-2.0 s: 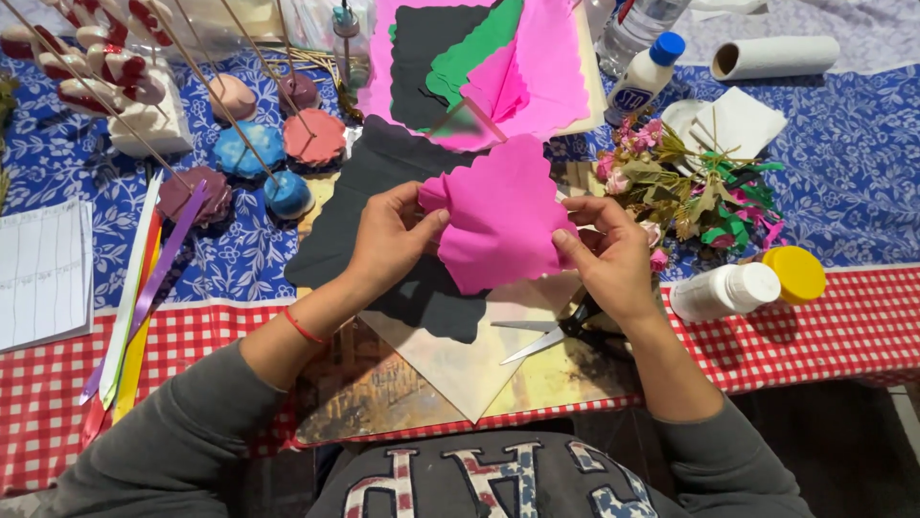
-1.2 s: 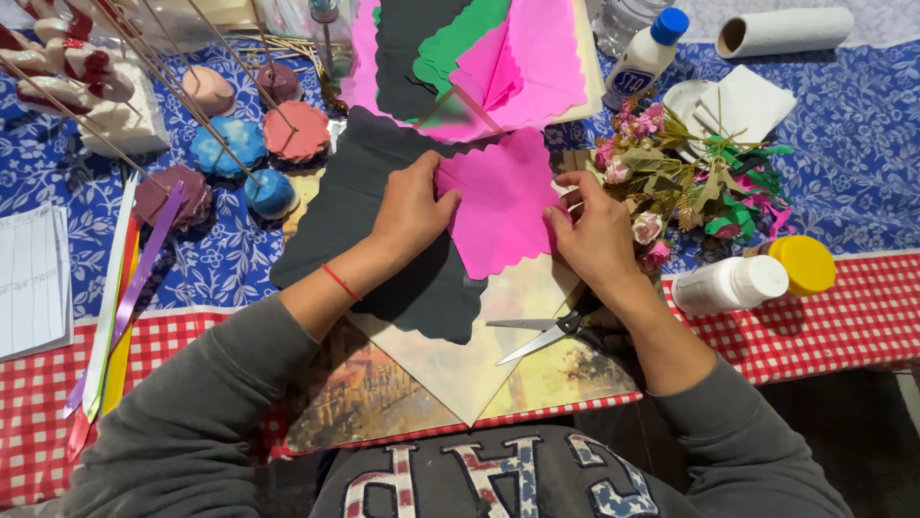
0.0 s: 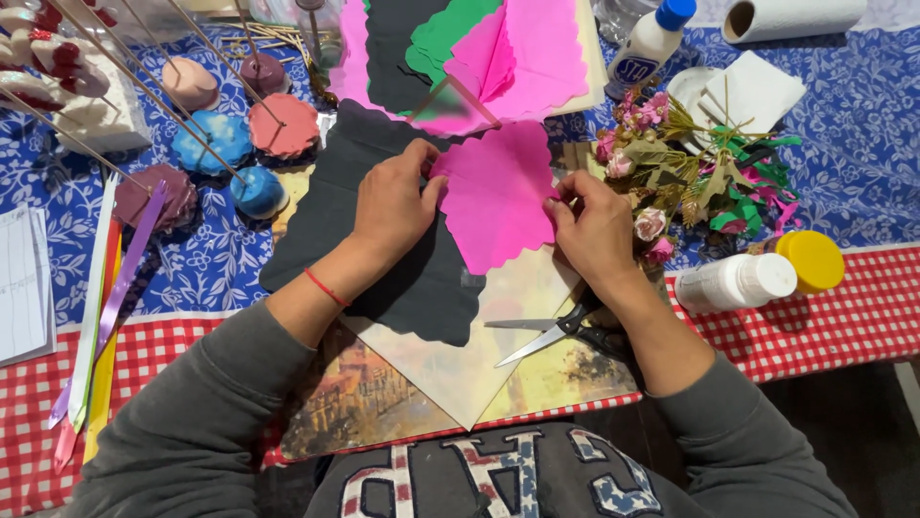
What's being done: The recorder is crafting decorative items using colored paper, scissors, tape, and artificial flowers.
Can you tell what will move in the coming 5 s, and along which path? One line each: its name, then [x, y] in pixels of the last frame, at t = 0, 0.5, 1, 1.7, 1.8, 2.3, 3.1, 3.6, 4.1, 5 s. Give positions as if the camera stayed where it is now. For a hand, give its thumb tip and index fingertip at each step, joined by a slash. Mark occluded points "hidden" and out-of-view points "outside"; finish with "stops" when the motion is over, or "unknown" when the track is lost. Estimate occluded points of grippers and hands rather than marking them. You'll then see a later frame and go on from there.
small pink scalloped paper sheet: [494, 194] [476, 191] [451, 173] [447, 175] [442, 173] [443, 172] [437, 169] [439, 167] [437, 174] [428, 163]
left hand: [446, 177]/[433, 160] [425, 174]/[414, 163] [391, 177]/[382, 172] [427, 220]/[427, 199] [448, 246]/[445, 230] [458, 267]/[445, 251] [457, 270]/[447, 241] [456, 270]/[448, 245] [455, 267]/[450, 244] [452, 260]/[443, 235]
right hand: [548, 199]/[562, 192] [527, 174]/[540, 167] [496, 157]/[511, 149] [473, 228]/[477, 205] [472, 230]/[475, 208] [475, 229]/[477, 208] [464, 230]/[458, 182] [469, 225]/[462, 183] [497, 179]/[487, 152] [418, 12]/[430, 10]

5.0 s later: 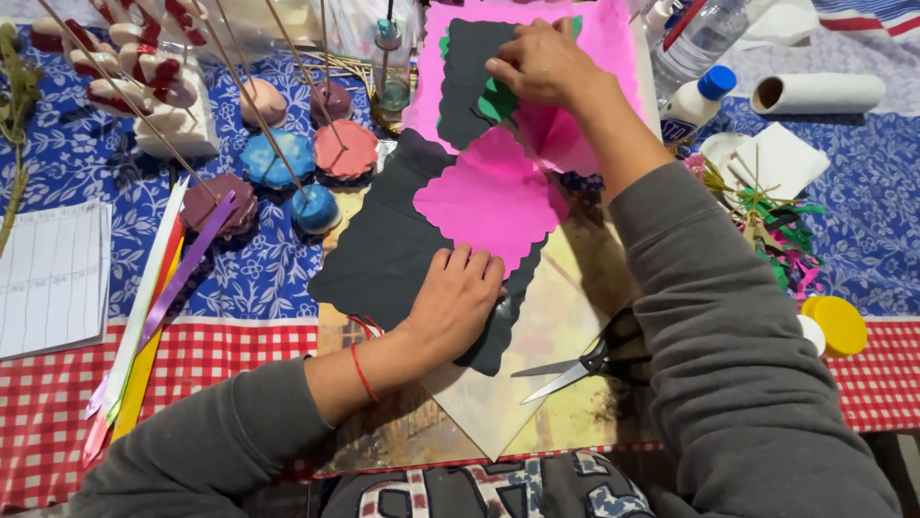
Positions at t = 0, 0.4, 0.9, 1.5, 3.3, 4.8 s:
green scalloped paper sheet: [500, 98] [536, 91] [536, 79] [548, 84] hidden [559, 326]
left hand: [500, 294]/[495, 269] [500, 294]/[494, 270] [502, 297]/[495, 272] [502, 300]/[495, 273] [515, 293]/[510, 250] [502, 260]/[504, 307]
right hand: [492, 66]/[502, 64] [528, 63]/[561, 72] [498, 97]/[494, 68] [601, 76]/[599, 67] unknown

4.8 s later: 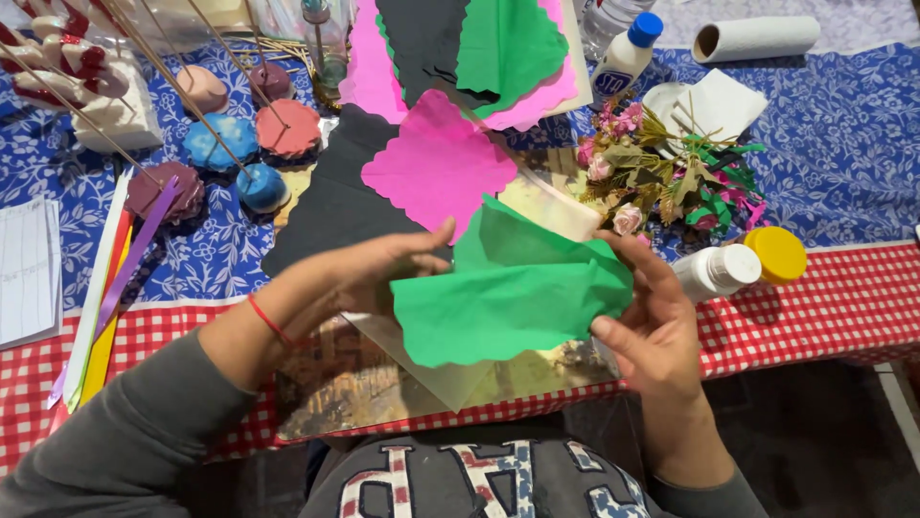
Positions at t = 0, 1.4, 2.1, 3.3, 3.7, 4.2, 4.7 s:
green scalloped paper sheet: [510, 291] [490, 244] [489, 231] [477, 225] stops
left hand: [447, 231]/[457, 279] [451, 300]/[448, 305] [443, 301]/[424, 328] [456, 323]/[456, 283] [457, 322]/[452, 279] [456, 323]/[452, 279] [460, 320]/[454, 267]
right hand: [596, 326]/[623, 241] [526, 185]/[527, 184] [519, 169]/[531, 159] [514, 154]/[518, 133] [415, 216]/[411, 150] [421, 204]/[420, 136] [464, 176]/[462, 129]

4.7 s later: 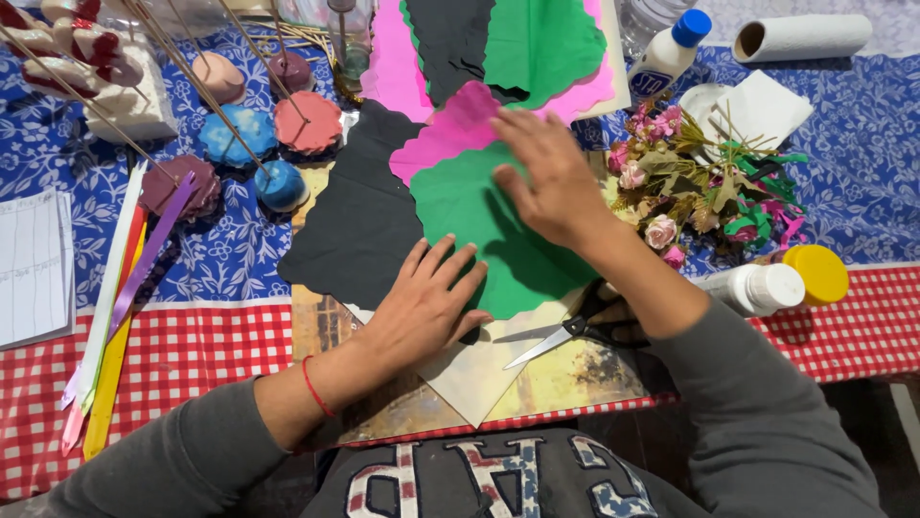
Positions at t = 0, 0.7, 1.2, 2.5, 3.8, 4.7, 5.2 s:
green scalloped paper sheet: [503, 227] [517, 222] [525, 212] [527, 212] [495, 211] stops
black-handled scissors: [572, 328] [572, 328] [572, 328] [572, 328] [583, 312] [625, 330] [597, 353]
left hand: [486, 318]/[483, 265] [483, 311]/[478, 257] [484, 312]/[479, 261] [462, 273]/[455, 237] [299, 393]/[292, 390] [324, 423]/[302, 360] [324, 452]/[295, 457]
right hand: [498, 172]/[499, 125] [579, 159]/[585, 136] [590, 137]/[606, 111] [544, 276]/[542, 244] [618, 328]/[593, 290] [646, 348]/[618, 308] [596, 376]/[581, 359]

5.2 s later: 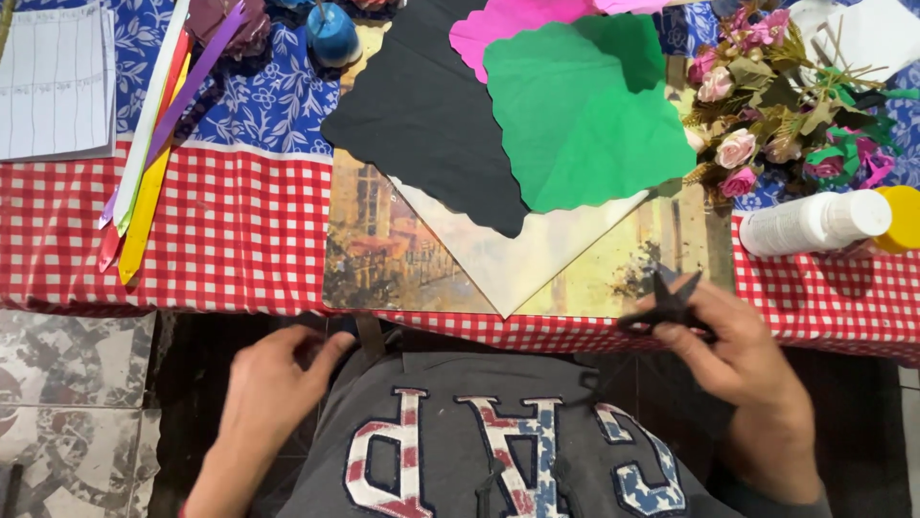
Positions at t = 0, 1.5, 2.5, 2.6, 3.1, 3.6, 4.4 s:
black-handled scissors: [667, 307] [454, 267] [410, 120] [406, 117] [407, 115] [406, 132] [524, 95]
roll of clear tape: hidden [363, 364] [357, 352] [362, 354] [371, 342] [314, 360] hidden
left hand: [349, 352]/[319, 352] [391, 372]/[395, 314] [361, 354]/[345, 318] [355, 345]/[349, 333] [365, 313]/[374, 369] [338, 350]/[315, 360] [373, 186]/[365, 182]
right hand: [659, 332]/[645, 310] [417, 265]/[422, 255] [375, 168]/[391, 140] [369, 160]/[385, 125] [371, 160]/[387, 127] [370, 180]/[378, 135] [462, 130]/[469, 102]

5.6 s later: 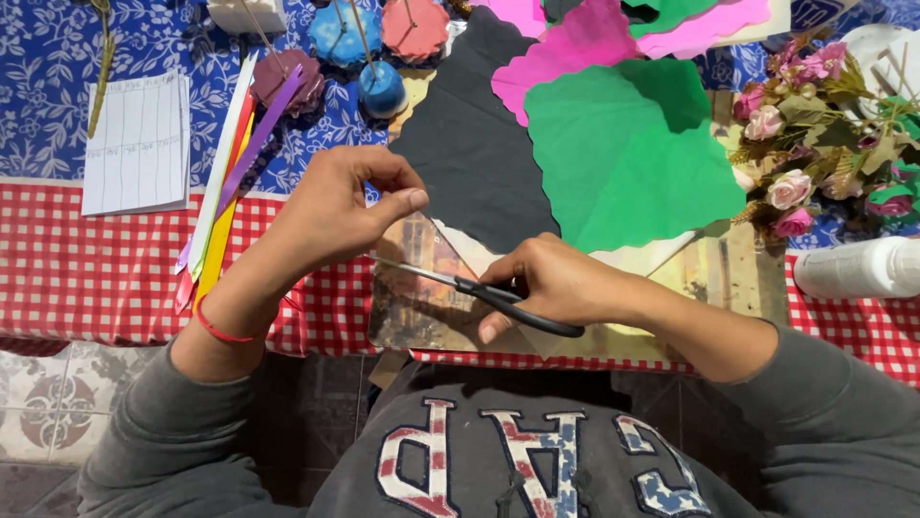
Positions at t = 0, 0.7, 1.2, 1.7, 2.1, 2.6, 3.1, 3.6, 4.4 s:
black-handled scissors: [474, 289] [621, 346] [724, 317] [764, 333] [764, 333] [764, 333] [764, 333] [764, 333] [709, 317]
small piece of clear tape: [428, 223] [549, 233] [589, 269] [593, 254] [594, 258] [588, 251] [588, 257] [577, 244] [558, 223]
left hand: [420, 198]/[415, 193] [530, 225]/[536, 206] [586, 258]/[588, 257] [595, 228]/[597, 218] [587, 228]/[574, 224] [576, 227]/[562, 214] [573, 232]/[581, 232] [572, 233]/[584, 231] [374, 251]/[372, 236]
right hand: [483, 342]/[483, 300] [656, 388]/[628, 321] [735, 344]/[737, 271] [601, 266]/[601, 265] [593, 266]/[619, 267] [584, 270]/[621, 281] [607, 326]/[592, 285] [625, 353]/[599, 318] [738, 347]/[738, 288]

